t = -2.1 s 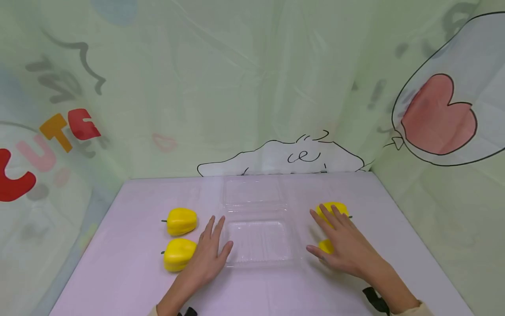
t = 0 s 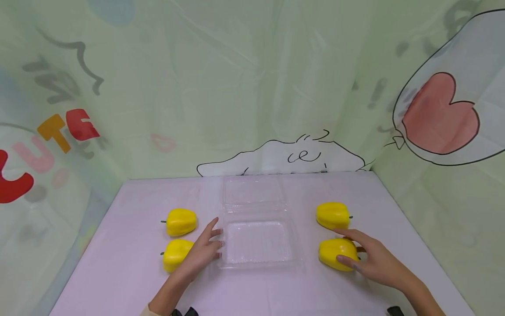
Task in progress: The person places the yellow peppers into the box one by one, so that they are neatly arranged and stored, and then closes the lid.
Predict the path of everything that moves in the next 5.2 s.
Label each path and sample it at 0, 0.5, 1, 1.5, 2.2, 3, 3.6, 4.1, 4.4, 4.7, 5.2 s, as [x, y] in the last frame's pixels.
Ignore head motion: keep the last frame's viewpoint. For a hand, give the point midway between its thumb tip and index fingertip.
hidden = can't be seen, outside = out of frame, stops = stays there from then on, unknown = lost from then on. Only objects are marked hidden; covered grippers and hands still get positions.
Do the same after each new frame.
yellow bell pepper: [338, 254] [338, 254] [338, 254] [337, 253] [336, 252] [331, 248] [320, 242] [312, 240] [309, 241] [307, 239] [303, 239]
right hand: [344, 244] [347, 247] [348, 248] [347, 250] [346, 249] [339, 245] [330, 239] [321, 238] [319, 238] [317, 237] [313, 236]

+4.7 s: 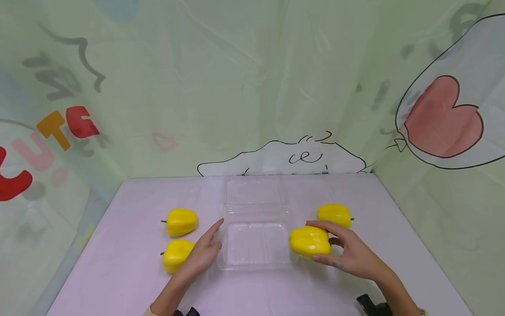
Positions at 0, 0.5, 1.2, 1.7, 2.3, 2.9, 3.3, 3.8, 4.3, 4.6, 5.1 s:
yellow bell pepper: [309, 241] [305, 241] [300, 240] [297, 240] [291, 242] [286, 243] [282, 245] [278, 247] stops
right hand: [318, 239] [315, 238] [310, 239] [307, 239] [300, 240] [296, 241] [292, 244] [286, 246] stops

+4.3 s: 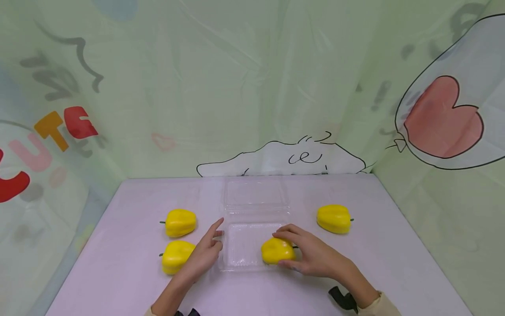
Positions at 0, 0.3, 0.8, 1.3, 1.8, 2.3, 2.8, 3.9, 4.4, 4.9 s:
right hand: [287, 249] [287, 249] [286, 250] [288, 247] [304, 230] [321, 222] [341, 213] [346, 213] stops

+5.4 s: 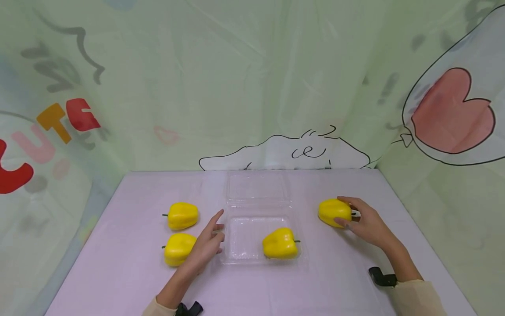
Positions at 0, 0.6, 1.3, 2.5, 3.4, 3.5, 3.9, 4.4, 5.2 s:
yellow bell pepper: [335, 213] [332, 211] [324, 209] [306, 206] [294, 207] [293, 207] [289, 209] [285, 211] [281, 213]
right hand: [347, 209] [345, 207] [336, 205] [319, 203] [307, 205] [306, 205] [302, 207] [297, 208] [292, 211]

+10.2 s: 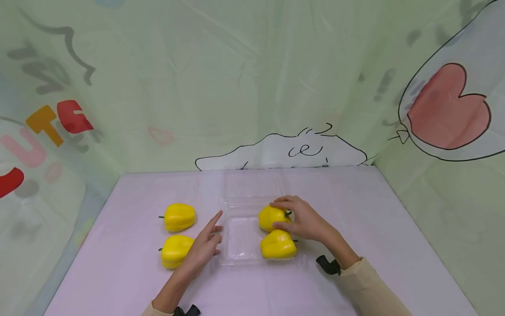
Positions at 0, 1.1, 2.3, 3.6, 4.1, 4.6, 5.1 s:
right hand: [284, 216] [284, 216] [289, 213] [306, 223] stops

